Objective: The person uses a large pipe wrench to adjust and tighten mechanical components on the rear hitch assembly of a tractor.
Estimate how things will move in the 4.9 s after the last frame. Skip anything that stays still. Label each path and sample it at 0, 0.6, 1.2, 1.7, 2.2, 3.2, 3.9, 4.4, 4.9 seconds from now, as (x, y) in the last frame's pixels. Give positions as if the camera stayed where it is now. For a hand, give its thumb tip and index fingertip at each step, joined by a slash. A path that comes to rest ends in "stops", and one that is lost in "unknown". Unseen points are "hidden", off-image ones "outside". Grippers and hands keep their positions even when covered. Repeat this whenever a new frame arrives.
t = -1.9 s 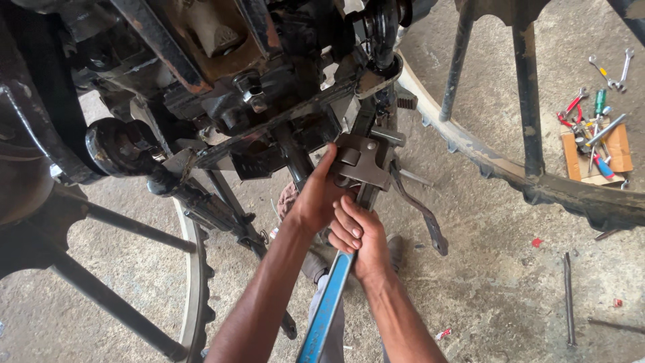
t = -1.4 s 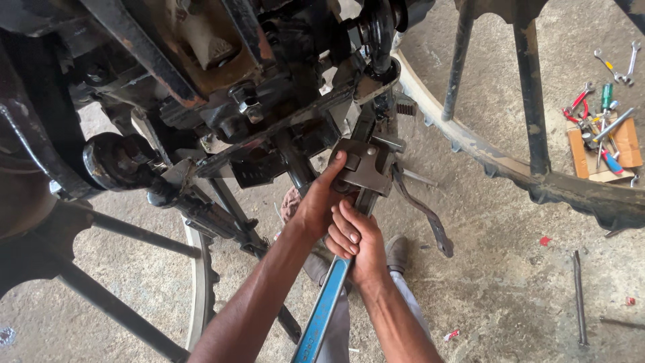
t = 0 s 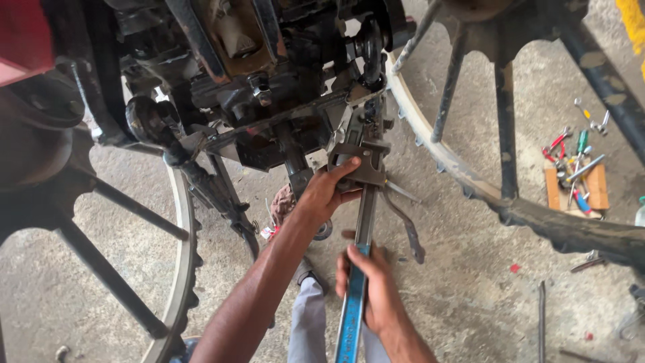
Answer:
large pipe wrench with blue handle: (364, 227) (366, 230) (352, 232) (382, 236) (367, 232) (427, 215) (460, 186) (432, 222) (461, 321)
left hand: (353, 163)/(358, 166) (343, 155)/(358, 164) (339, 152)/(353, 167) (356, 167)/(367, 172) (356, 158)/(361, 171) (363, 162)/(379, 166) (387, 162)/(381, 161) (375, 188)/(369, 183) (410, 318)/(397, 293)
right hand: (353, 249)/(347, 238) (352, 257)/(345, 251) (334, 255)/(332, 245) (376, 261)/(369, 256) (353, 257)/(347, 249) (433, 241)/(420, 243) (463, 213)/(469, 211) (439, 250)/(439, 219) (464, 332)/(441, 320)

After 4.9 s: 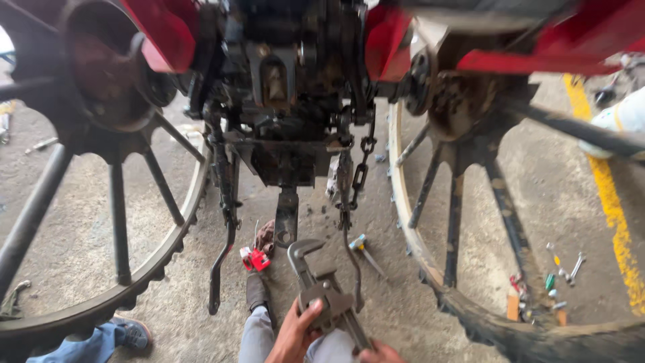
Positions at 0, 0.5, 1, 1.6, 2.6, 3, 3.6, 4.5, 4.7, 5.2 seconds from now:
large pipe wrench with blue handle: (359, 335) (349, 351) outside outside outside outside (356, 339) (340, 251) (332, 245) (348, 238)
left hand: (316, 302)/(319, 291) (268, 271)/(290, 266) (249, 287)/(276, 292) (217, 299)/(260, 317) (214, 301)/(252, 317) (234, 298)/(272, 312) outside (345, 322)/(338, 330) (318, 317)/(312, 326) (363, 319)/(355, 326)
right hand: (361, 351)/(352, 344) outside outside outside outside outside (365, 341)/(349, 342) (336, 230)/(332, 230) (323, 230)/(318, 230) (336, 226)/(340, 232)

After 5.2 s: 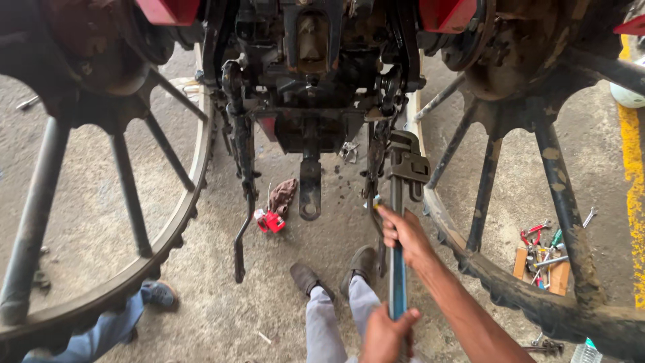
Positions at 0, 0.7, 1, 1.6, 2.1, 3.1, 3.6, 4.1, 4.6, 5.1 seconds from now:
large pipe wrench with blue handle: (396, 224) (426, 213) (439, 200) (432, 209) (421, 219) (416, 241) (414, 235) (416, 218) (420, 221) (449, 203)
left hand: (417, 313)/(406, 319) (351, 139)/(366, 139) (371, 127)/(386, 134) (366, 177)/(381, 182) (429, 206)/(438, 216) (426, 226)/(430, 239) (422, 218)/(428, 232) (418, 198)/(424, 211) (426, 199)/(432, 213) (455, 183)/(456, 201)
right hand: (382, 211)/(385, 216) (413, 223)/(421, 220) (428, 214)/(436, 214) (425, 224)/(431, 223) (412, 231)/(412, 222) (434, 184)/(421, 180) (428, 177)/(419, 178) (430, 161)/(418, 164) (419, 162)/(412, 161) (420, 141)/(413, 146)

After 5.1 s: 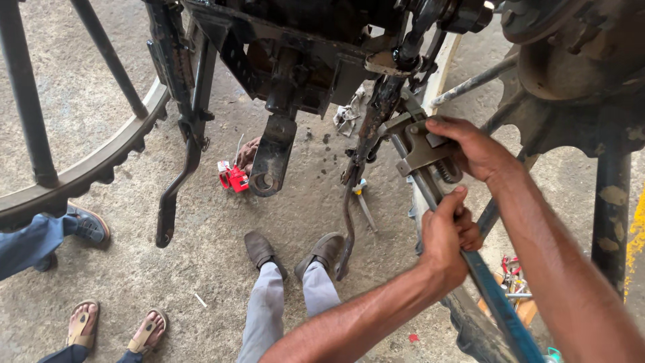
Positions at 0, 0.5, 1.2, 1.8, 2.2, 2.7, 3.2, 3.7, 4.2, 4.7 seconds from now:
large pipe wrench with blue handle: (443, 214) (429, 222) (428, 213) (420, 219) (407, 220) (395, 225) (428, 230) (458, 202) (461, 193) (457, 201)
left hand: (460, 190)/(454, 215) (439, 193)/(432, 222) (439, 189)/(433, 214) (432, 195)/(426, 223) (422, 201)/(411, 228) (415, 207)/(401, 236) (441, 199)/(431, 232) (472, 175)/(466, 201) (464, 163)/(466, 193) (475, 188)/(479, 197)
right hand: (429, 121)/(418, 126) (427, 132)/(414, 128) (419, 126)/(413, 128) (409, 140)/(410, 121) (407, 148)/(411, 124) (406, 154)/(411, 131) (413, 116)/(413, 120) (401, 98)/(403, 106) (594, 291)/(557, 294) outside/(603, 306)

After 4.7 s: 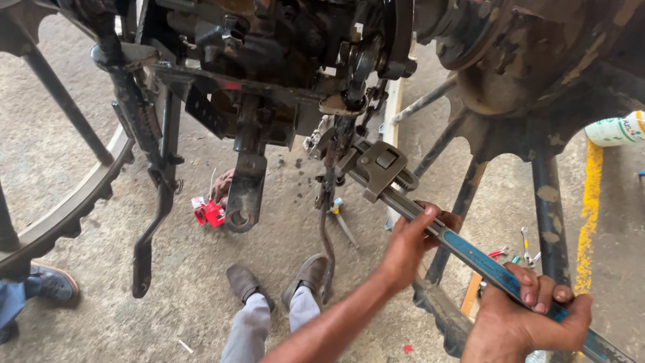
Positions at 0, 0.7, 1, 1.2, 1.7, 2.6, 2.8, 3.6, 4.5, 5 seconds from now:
large pipe wrench with blue handle: (420, 217) (436, 201) (444, 184) (450, 169) (456, 145) (447, 154) (435, 170) (381, 251) (321, 284) (288, 276)
black bent hitch link arm: (326, 197) (335, 190) (343, 190) (353, 192) (367, 196) (349, 205) (332, 203) (302, 213) stops
left hand: (431, 206)/(438, 213) (329, 117)/(344, 117) (332, 118)/(344, 113) (337, 117)/(350, 110) (340, 116)/(348, 107) (324, 121)/(341, 117) (313, 118)/(331, 118) (386, 226)/(380, 229) (333, 278)/(327, 296) (313, 261)/(303, 277)
right hand: (595, 297)/(558, 303) (603, 257)/(579, 268) (598, 207)/(584, 219) (636, 185)/(607, 182) outside outside outside/(639, 220) outside (316, 356)/(328, 343) (259, 336)/(268, 326)

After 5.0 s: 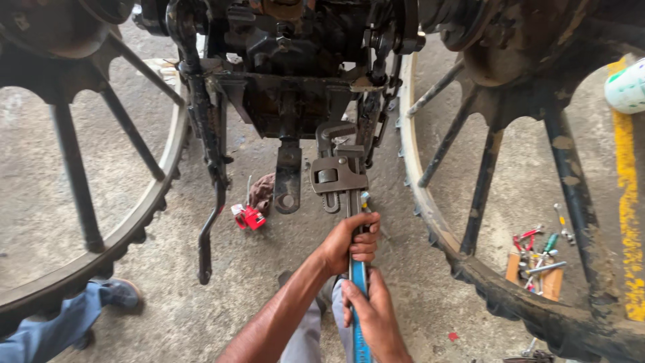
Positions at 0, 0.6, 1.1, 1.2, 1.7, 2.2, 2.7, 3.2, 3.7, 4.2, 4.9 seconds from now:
large pipe wrench with blue handle: (356, 230) (346, 254) (362, 250) (369, 240) (338, 204) (321, 192) (371, 207) (397, 201) (415, 186) (469, 140) (471, 122)
black bent hitch link arm: (364, 161) (359, 185) (392, 180) (393, 181) (402, 176) (404, 179) (394, 175) (375, 177) (356, 179) stops
left hand: (374, 215)/(368, 229) (362, 241)/(356, 257) (373, 233)/(374, 237) (376, 224)/(377, 234) (358, 198)/(352, 200) (337, 189)/(334, 193) (388, 194)/(379, 202) (413, 187)/(401, 196) (430, 170)/(418, 177) (465, 118)/(452, 130) (466, 151)/(462, 152)
right hand: (343, 280)/(347, 276) (358, 224)/(372, 203) (410, 216)/(406, 198) (408, 217)/(403, 201) (417, 212)/(410, 203) (419, 212)/(412, 204) (410, 210)/(403, 200) (371, 207)/(366, 202) (477, 274)/(447, 263) (640, 166)/(613, 170) (639, 106)/(605, 121)

